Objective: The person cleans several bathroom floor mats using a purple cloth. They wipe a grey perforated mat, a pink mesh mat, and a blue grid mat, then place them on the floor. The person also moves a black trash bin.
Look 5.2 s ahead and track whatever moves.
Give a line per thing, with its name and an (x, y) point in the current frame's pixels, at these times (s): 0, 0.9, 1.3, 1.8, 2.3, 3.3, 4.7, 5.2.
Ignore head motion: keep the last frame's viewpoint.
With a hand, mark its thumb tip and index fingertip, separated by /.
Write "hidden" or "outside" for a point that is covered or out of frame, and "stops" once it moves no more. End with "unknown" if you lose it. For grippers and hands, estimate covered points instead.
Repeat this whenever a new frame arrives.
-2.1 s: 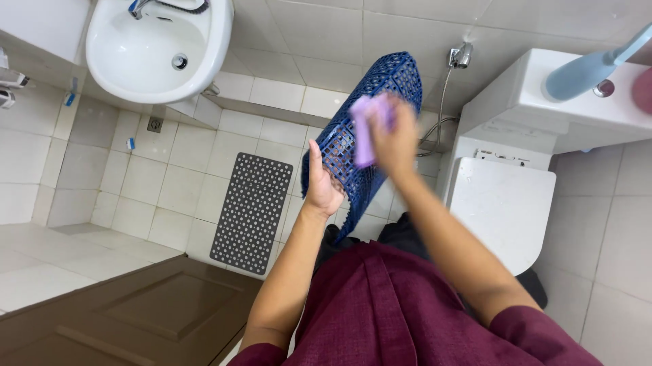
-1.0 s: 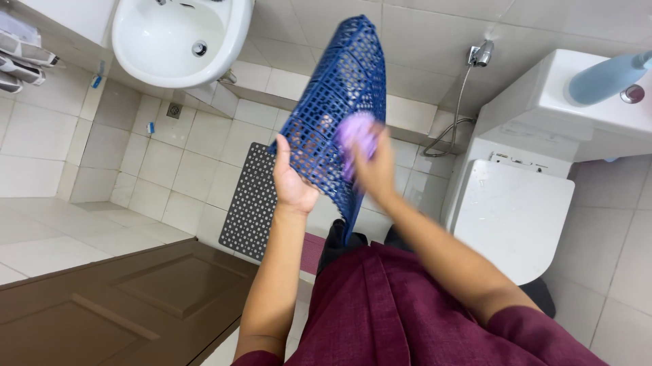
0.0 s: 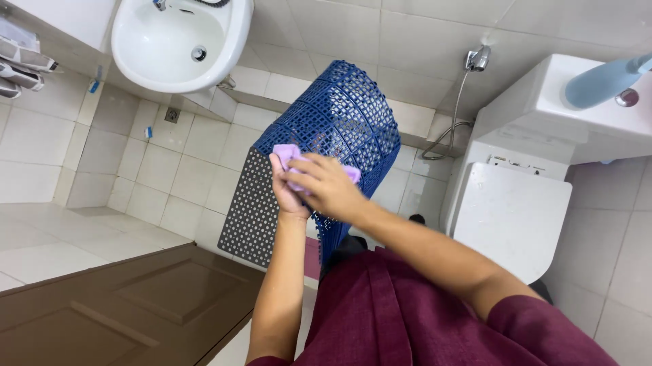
blue grid mat: (338, 127) (310, 123) (312, 116) (316, 123) (327, 163) (312, 127) (323, 154) (298, 184)
purple cloth: (297, 166) (345, 139) (378, 87) (394, 86) (359, 73) (376, 115) (368, 146) (365, 108)
left hand: (270, 163)/(294, 158) (241, 138)/(281, 110) (244, 132)/(281, 105) (218, 129)/(258, 107) (260, 160)/(278, 137) (244, 147)/(267, 125) (260, 157)/(278, 138) (243, 184)/(261, 181)
right hand: (305, 182)/(296, 167) (342, 150)/(343, 138) (380, 96)/(385, 88) (397, 93)/(401, 77) (359, 91)/(362, 72) (378, 121)/(383, 114) (392, 125)/(391, 123) (367, 121)/(357, 116)

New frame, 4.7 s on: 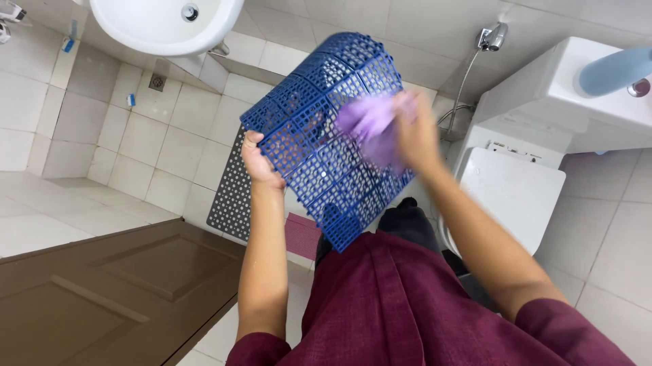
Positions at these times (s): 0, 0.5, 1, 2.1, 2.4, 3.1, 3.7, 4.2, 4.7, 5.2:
blue grid mat: (326, 132) (297, 163) (324, 93) (268, 91) (282, 136) (366, 86) (305, 87) (309, 105) (308, 102) (305, 97)
purple cloth: (373, 126) (370, 86) (347, 123) (366, 62) (348, 18) (336, 117) (364, 77) (368, 42) (282, 165) (293, 165)
left hand: (260, 133)/(279, 113) (240, 161)/(259, 158) (333, 178)/(319, 135) (169, 145)/(178, 126) (214, 180)/(238, 158) (267, 124)/(315, 110) (221, 106)/(274, 82) (187, 97)/(258, 70) (222, 127)/(263, 101) (224, 122)/(253, 102)
right hand: (400, 105)/(398, 103) (371, 99)/(361, 94) (337, 136)/(353, 132) (370, 28)/(359, 29) (333, 0)/(347, 14) (334, 147)/(319, 130) (358, 90)/(348, 91) (364, 50)/(401, 9) (293, 180)/(292, 133) (303, 189)/(288, 167)

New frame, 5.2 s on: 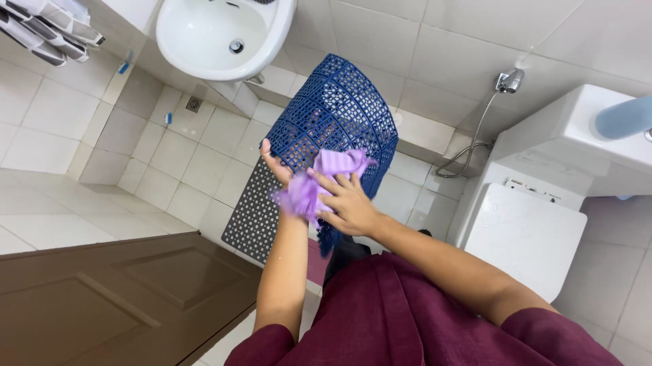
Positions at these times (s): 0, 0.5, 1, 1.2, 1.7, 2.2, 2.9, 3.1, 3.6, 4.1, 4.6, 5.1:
blue grid mat: (336, 122) (346, 155) (338, 146) (330, 121) (324, 128) (330, 135) (339, 120) (334, 115) (398, 156) (428, 160) (464, 167) (390, 207)
purple cloth: (321, 181) (370, 101) (385, 132) (329, 207) (385, 141) (310, 189) (377, 156) (371, 149) (522, 200) outside stops
left hand: (263, 139)/(290, 123) (280, 158)/(306, 136) (271, 153)/(297, 132) (263, 149)/(293, 131) (242, 136)/(278, 115) (250, 152)/(280, 137) (254, 142)/(289, 123) (263, 133)/(297, 114) (317, 139)/(349, 129) (343, 143)/(375, 133) (382, 107)/(418, 117) (396, 131)/(397, 149)
right hand: (327, 203)/(316, 183) (385, 105)/(389, 88) (365, 138)/(370, 116) (332, 194)/(327, 169) (371, 114)/(377, 96) (301, 171)/(299, 147) (358, 164)/(376, 149) (371, 141)/(373, 143) (550, 189)/(549, 193) outside (552, 175)/(540, 163) (427, 274)/(429, 259)

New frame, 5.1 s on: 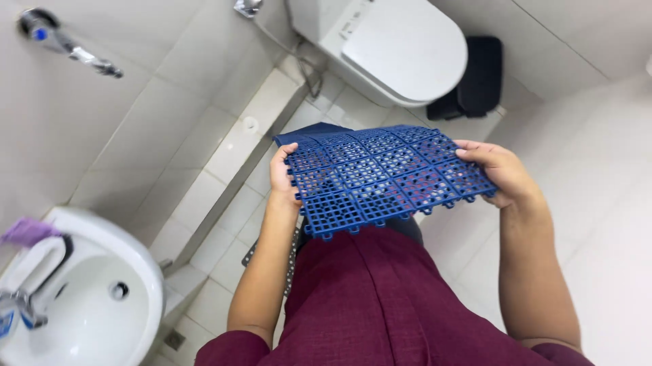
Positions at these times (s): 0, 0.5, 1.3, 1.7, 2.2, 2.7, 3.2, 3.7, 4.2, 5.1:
blue grid mat: (377, 171) (451, 253) (612, 255) (469, 270) (393, 251) (361, 264) (361, 264) (359, 263) (330, 268) (330, 268)
left hand: (293, 143)/(312, 146) (386, 197)/(386, 202) (571, 177)/(567, 184) (414, 266)/(416, 251) (349, 273)/(345, 258) (317, 282)/(312, 271) (331, 271)/(325, 266) (333, 264)/(329, 256) (316, 293)/(318, 278) (255, 295)/(248, 284)
right hand: (460, 154)/(441, 146) (535, 293)/(522, 274) outside (496, 343)/(499, 329) (408, 310)/(413, 306) (361, 314)/(359, 312) (365, 305)/(368, 302) (369, 293)/(373, 291) (339, 305)/(344, 301) (318, 352)/(322, 350)

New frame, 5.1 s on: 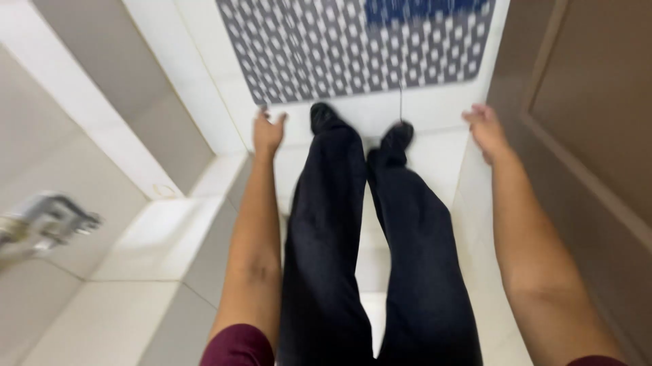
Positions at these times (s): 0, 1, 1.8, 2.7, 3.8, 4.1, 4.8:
grey perforated mat: (351, 46) (363, 54) (353, 54) (355, 60) (349, 73) (346, 81) (352, 88)
left hand: (287, 117)/(267, 110) (259, 93)/(258, 99) (252, 103)/(252, 105) (261, 110)/(260, 115) (281, 142)/(282, 149) (277, 112)/(255, 118) (271, 130)/(269, 131)
right hand: (464, 116)/(471, 108) (443, 70)/(439, 71) (436, 78)/(435, 85) (436, 89)/(434, 94) (440, 115)/(439, 124) (446, 98)/(467, 106) (466, 110)/(470, 115)

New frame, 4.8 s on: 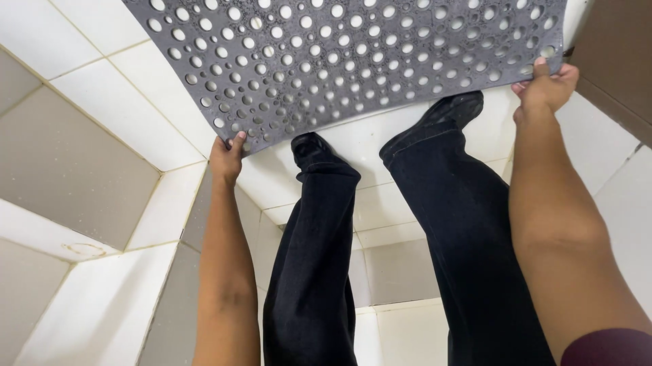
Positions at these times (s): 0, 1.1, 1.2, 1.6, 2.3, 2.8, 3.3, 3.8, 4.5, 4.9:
grey perforated mat: (357, 51) outside stops
left hand: (242, 135)/(239, 135) (346, 262)/(313, 183) outside unknown
right hand: (544, 59)/(552, 67) (453, 258)/(452, 207) outside unknown

